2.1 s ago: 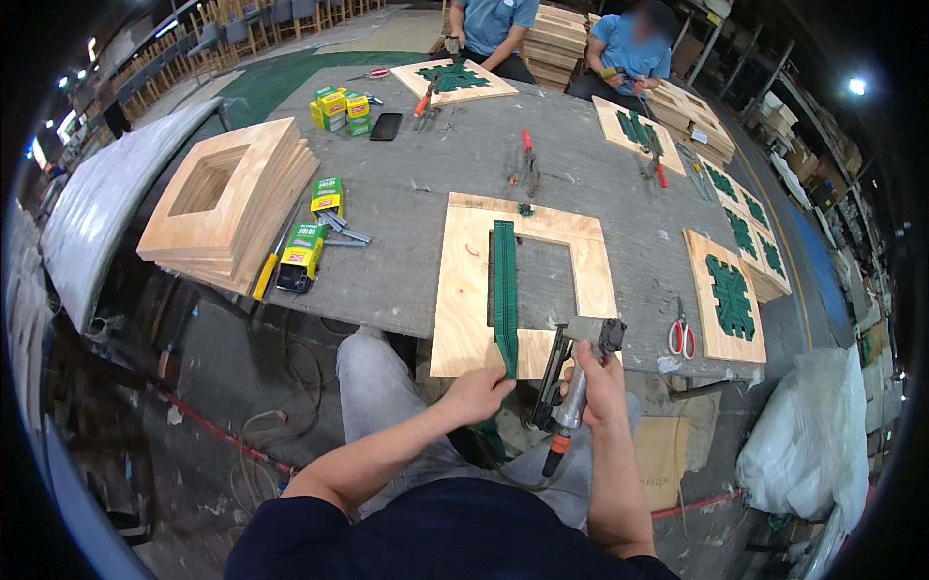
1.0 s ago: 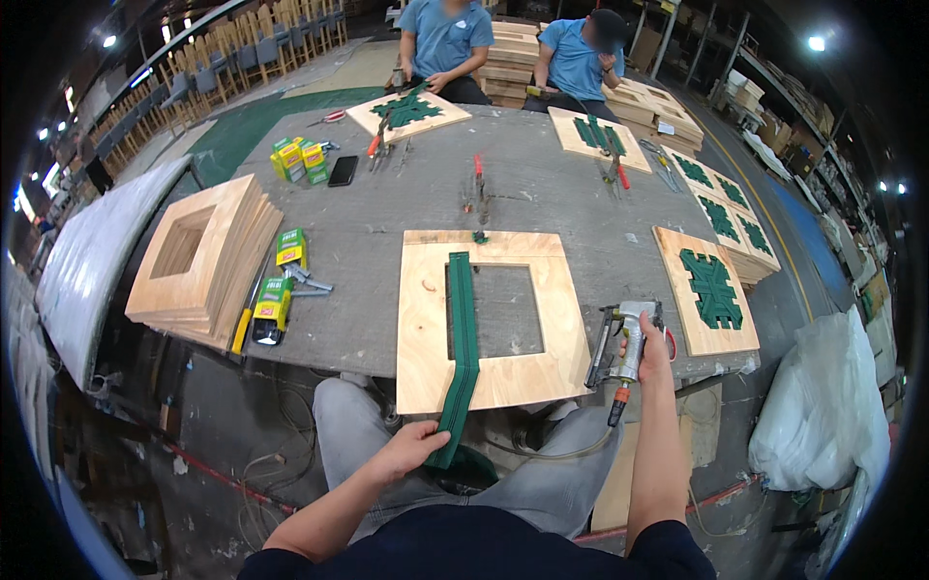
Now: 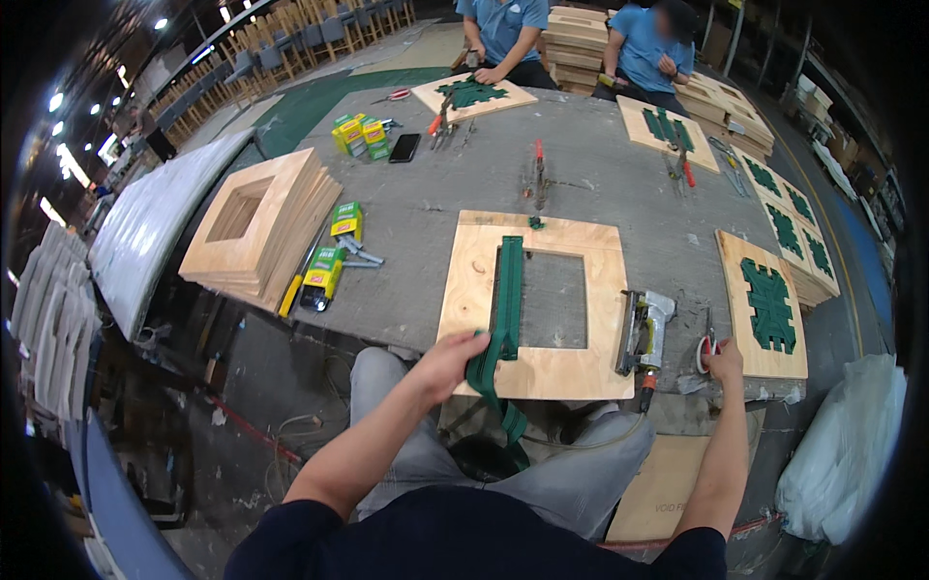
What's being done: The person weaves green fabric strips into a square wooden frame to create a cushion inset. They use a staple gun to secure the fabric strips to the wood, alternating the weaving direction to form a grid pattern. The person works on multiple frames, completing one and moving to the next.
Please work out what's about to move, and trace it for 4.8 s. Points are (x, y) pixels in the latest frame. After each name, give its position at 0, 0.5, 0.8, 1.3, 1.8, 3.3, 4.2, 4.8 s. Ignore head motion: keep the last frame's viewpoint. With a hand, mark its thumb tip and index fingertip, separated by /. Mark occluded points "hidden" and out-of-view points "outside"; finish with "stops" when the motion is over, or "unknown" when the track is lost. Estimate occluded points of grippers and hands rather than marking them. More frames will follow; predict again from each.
red and white scissors: (708, 345) (582, 373) (542, 364) (537, 370) (693, 359) stops
long green webbing strip: (486, 370) (479, 369) (478, 374) (496, 384) (471, 439) (469, 429) (481, 374) (488, 396)
left hand: (485, 336)/(498, 343) (493, 313)/(503, 330) (498, 324)/(506, 338) (515, 350)/(521, 364) (458, 399)/(470, 409) (450, 457)/(463, 447) (479, 352)/(493, 352) (485, 376)/(493, 368)
right hand: (703, 355)/(720, 339) (584, 390)/(592, 356) (548, 383)/(550, 353) (536, 374)/(533, 350) (690, 361)/(703, 356) (500, 420)/(487, 431) (500, 432)/(495, 412) (505, 413)/(507, 410)

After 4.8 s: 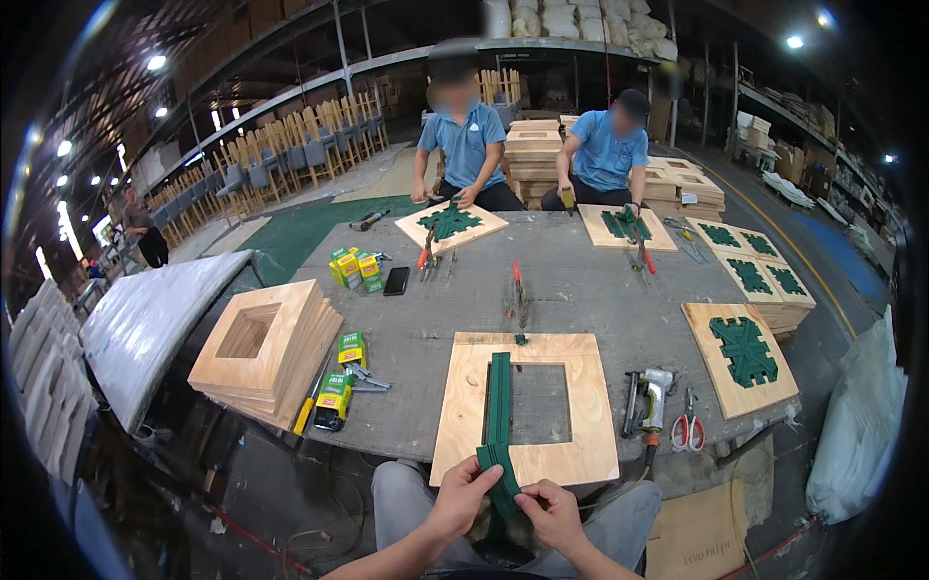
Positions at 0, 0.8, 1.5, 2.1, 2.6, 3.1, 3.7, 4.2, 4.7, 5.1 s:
long green webbing strip: (502, 486) (520, 494) (523, 493) (522, 493) (523, 490) (559, 487) (565, 457) (553, 431) stops
left hand: (497, 469)/(503, 462) (516, 483)/(516, 483) (523, 476)/(524, 480) (524, 488)/(525, 488) (528, 494)/(527, 485) (551, 491)/(552, 483) (556, 516)/(560, 510) (538, 456)/(541, 444) (554, 381)/(552, 359) (553, 381)/(550, 359)
right hand: (519, 498)/(520, 495) (530, 482)/(528, 479) (531, 485)/(534, 473) (536, 495)/(540, 487) (541, 493)/(545, 485) (568, 488)/(570, 480) (571, 400)/(573, 397) (553, 356)/(556, 357) stops

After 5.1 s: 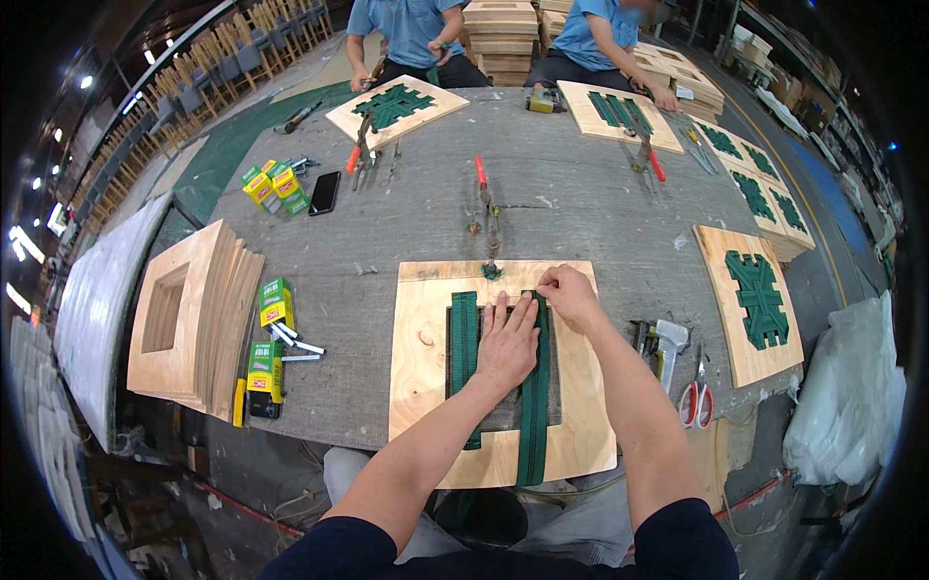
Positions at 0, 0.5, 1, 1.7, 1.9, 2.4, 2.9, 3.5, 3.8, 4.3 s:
pneumatic staple gun: (665, 349) (665, 349) (656, 362) (617, 340) (583, 328) (572, 325) (571, 326) (565, 328) (571, 328) (579, 323)
right hand: (538, 289)/(542, 285) (557, 283)/(556, 281) (656, 362)/(663, 366) (608, 291)/(614, 296) (559, 286)/(566, 294) (545, 288)/(551, 297) (540, 292)/(547, 298) (531, 298)/(539, 303) (537, 297)/(544, 300) (545, 296)/(554, 301)

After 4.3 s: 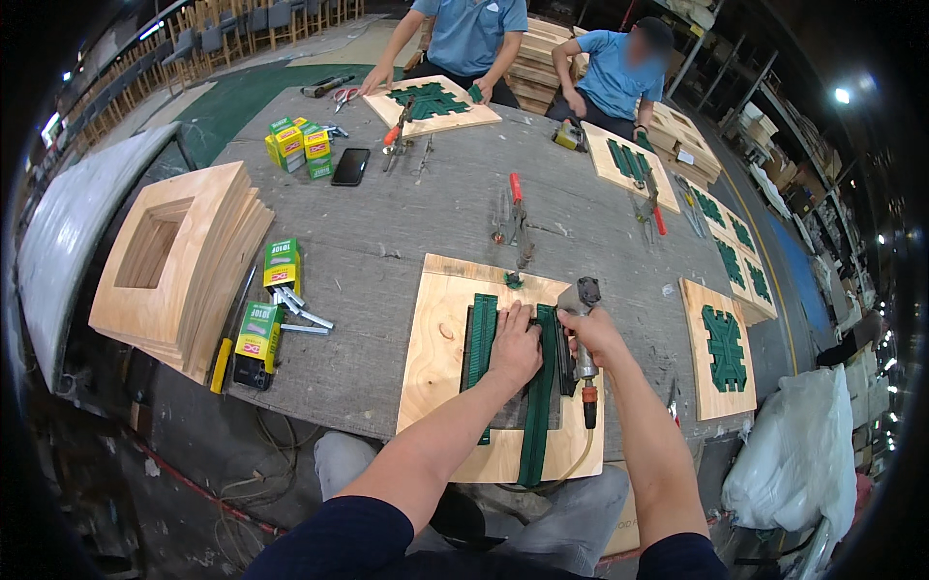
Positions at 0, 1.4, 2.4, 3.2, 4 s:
pneumatic staple gun: (581, 342) (636, 378) stops
long green webbing strip: (537, 406) (520, 412) (541, 425) stops
left hand: (535, 342)/(539, 328) (509, 481)/(502, 466) (499, 494)/(519, 465) (515, 469)/(552, 448) (514, 471)/(552, 453)
right hand: (558, 312)/(563, 319) (571, 490)/(570, 485) (532, 457)/(518, 469) (531, 481)/(518, 492) (528, 488)/(515, 500)

